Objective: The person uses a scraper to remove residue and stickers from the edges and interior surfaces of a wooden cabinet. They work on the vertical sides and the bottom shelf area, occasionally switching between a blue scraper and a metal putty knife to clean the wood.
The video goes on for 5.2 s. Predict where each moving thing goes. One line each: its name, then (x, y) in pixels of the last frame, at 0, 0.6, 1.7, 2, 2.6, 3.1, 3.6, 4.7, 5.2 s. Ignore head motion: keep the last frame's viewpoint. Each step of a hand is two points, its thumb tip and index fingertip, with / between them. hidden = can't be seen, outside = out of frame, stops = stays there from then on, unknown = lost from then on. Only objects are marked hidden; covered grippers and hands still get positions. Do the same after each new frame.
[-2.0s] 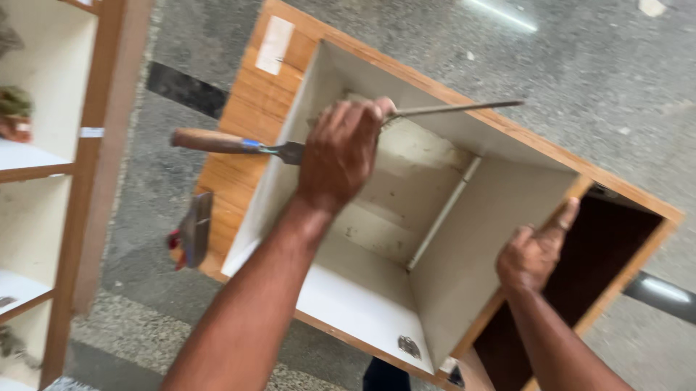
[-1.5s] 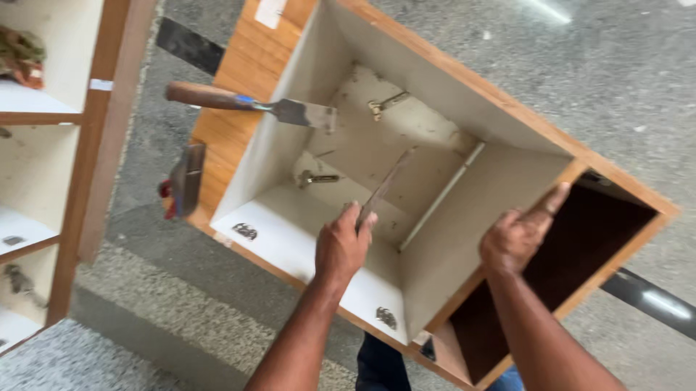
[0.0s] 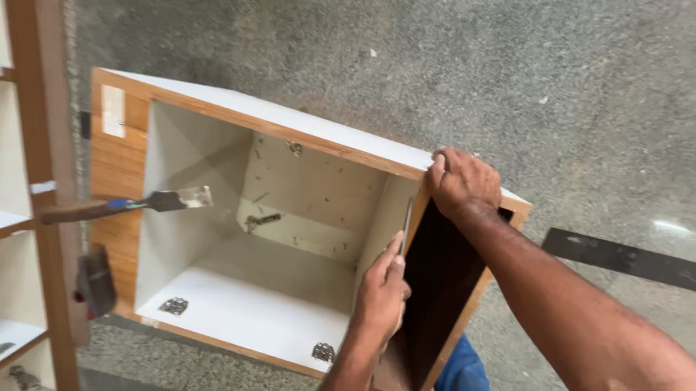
flat metal file: (403, 239) (402, 217) (391, 245) (373, 265) (390, 286) (380, 272) (382, 302) (372, 306) (361, 321)
left hand: (405, 248)/(405, 224) (398, 238)/(399, 218) (387, 264)/(389, 244) (373, 298)/(371, 276) (385, 308)/(383, 286) (383, 295)/(378, 272) (375, 324)/(375, 295) (362, 329)/(362, 306) (358, 350)/(358, 324)
right hand: (441, 151)/(440, 152) (442, 150)/(443, 155) (446, 146)/(449, 156) (443, 139)/(447, 144) (407, 263)/(391, 246) (380, 257)/(401, 250) (383, 286)/(375, 267) (382, 286)/(382, 276) (367, 304)/(372, 291)

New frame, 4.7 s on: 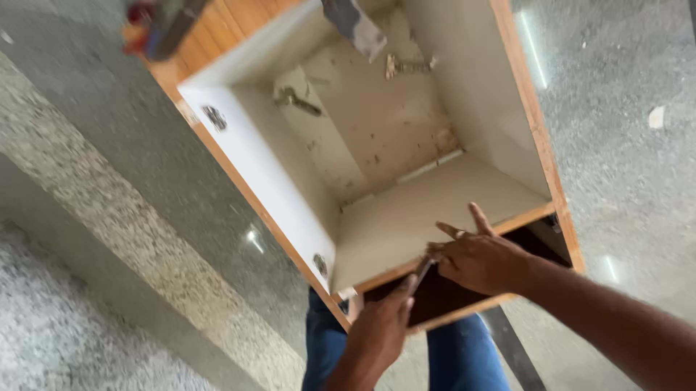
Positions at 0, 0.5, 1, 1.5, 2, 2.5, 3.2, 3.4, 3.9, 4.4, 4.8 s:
flat metal file: (420, 273) (395, 277) (382, 273) (364, 290) (352, 283) (348, 297) (293, 278) (304, 275) (300, 274) (306, 277) (329, 301)
left hand: (415, 289)/(414, 267) (384, 299)/(387, 277) (369, 306)/(370, 283) (354, 313)/(356, 290) (338, 314)/(342, 294) (334, 320)/(338, 308) (290, 306)/(290, 281) (295, 310)/(296, 286) (293, 309)/(295, 284) (300, 310)/(301, 285) (326, 330)/(321, 305)
right hand: (442, 263)/(429, 251) (419, 269)/(414, 258) (398, 269)/(397, 256) (381, 276)/(374, 263) (372, 282)/(378, 268) (360, 283)/(361, 272) (358, 269)/(356, 264) (345, 277)/(342, 274) (345, 276)/(345, 274) (348, 259)/(353, 264) (368, 276)/(373, 268)

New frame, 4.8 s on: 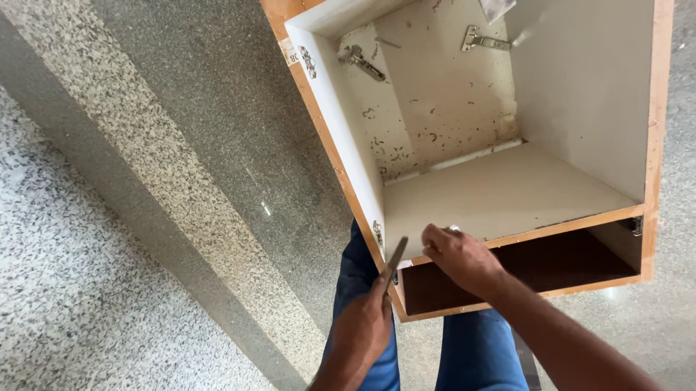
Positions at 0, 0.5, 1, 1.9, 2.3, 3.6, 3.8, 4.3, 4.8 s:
flat metal file: (391, 268) (392, 255) (396, 217) (579, 237) (585, 239) (602, 225) (593, 212) (633, 230) (644, 223)
left hand: (389, 296)/(382, 271) (390, 272)/(390, 263) (395, 247)/(397, 240) (538, 225)/(529, 220) (549, 218)/(542, 216) (564, 219)/(557, 212) (557, 215)/(546, 227) (594, 207)/(585, 204) (606, 210)/(601, 207)
right hand: (428, 251)/(433, 244) (407, 253)/(402, 246) (427, 286)/(422, 267) (632, 264)/(599, 236) (629, 257)/(592, 232) (643, 257)/(613, 236) (628, 230)/(605, 219) (672, 242)/(639, 225) (692, 253)/(668, 231)

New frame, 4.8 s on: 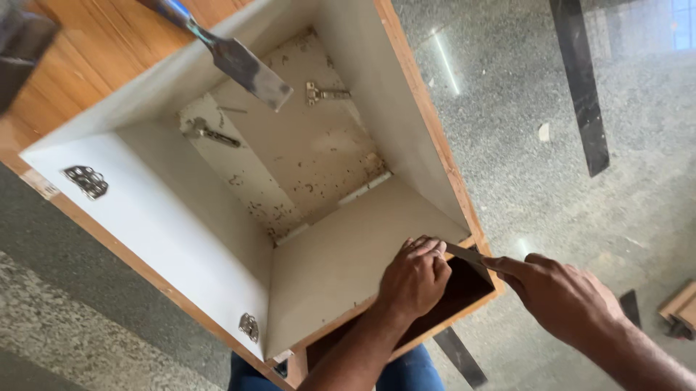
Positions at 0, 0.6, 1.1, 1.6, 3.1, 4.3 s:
flat metal file: (472, 257) (231, 182) outside outside hidden hidden
wood-handled chisel with blue band: (196, 29) (196, 29) (196, 29) (171, 29) (340, 359) (328, 363)
left hand: (439, 255)/(440, 247) (236, 196)/(239, 187) outside (164, 46)/(164, 5) outside/(326, 355) outside/(318, 351)
right hand: (510, 280)/(492, 259) (436, 207)/(440, 165) (316, 256)/(319, 223) (465, 262)/(463, 242) (353, 312)/(349, 335) (348, 314)/(343, 333)

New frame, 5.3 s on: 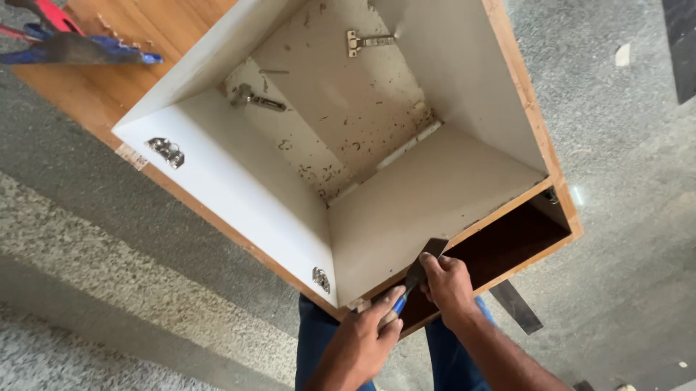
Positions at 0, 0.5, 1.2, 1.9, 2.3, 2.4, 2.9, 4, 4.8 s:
wood-handled chisel with blue band: (402, 299) (408, 308) (436, 296) (452, 275) (456, 273) (457, 278) (480, 257) (448, 276) (490, 236)
left hand: (391, 329)/(391, 291) (411, 327)/(407, 288) (435, 318)/(431, 280) (450, 300)/(444, 265) (465, 297)/(458, 261) (462, 300)/(456, 263) (486, 279)/(477, 246) (454, 290)/(453, 255) (491, 264)/(486, 232)
right hand: (417, 265)/(414, 280) (429, 256)/(423, 275) (450, 248)/(444, 265) (467, 233)/(460, 253) (475, 228)/(469, 249) (476, 226)/(469, 246) (495, 215)/(488, 234) (472, 230)/(464, 247) (508, 203)/(497, 216)

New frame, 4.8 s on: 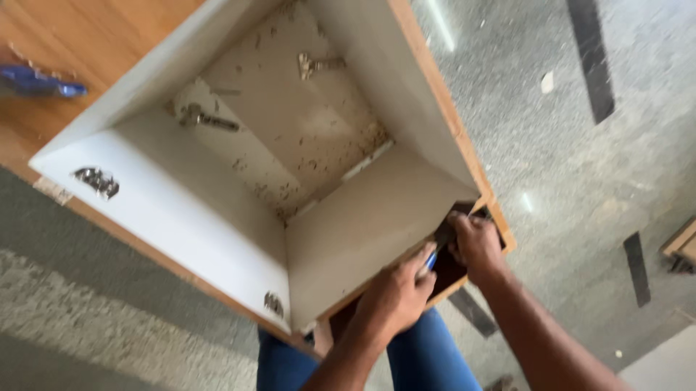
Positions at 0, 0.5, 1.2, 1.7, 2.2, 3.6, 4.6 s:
wood-handled chisel with blue band: (433, 255) (439, 271) (444, 265) (446, 255) (440, 264) (388, 281) (321, 291)
left hand: (430, 285)/(426, 254) (445, 287)/(441, 253) (447, 279)/(445, 246) (446, 283)/(438, 251) (441, 287)/(436, 250) (401, 300)/(382, 266) (328, 308)/(328, 301)
right hand: (450, 223)/(441, 235) (460, 224)/(453, 236) (466, 214)/(467, 221) (451, 216)/(443, 232) (455, 221)/(448, 228) (478, 199)/(499, 204) (455, 258)/(447, 224)

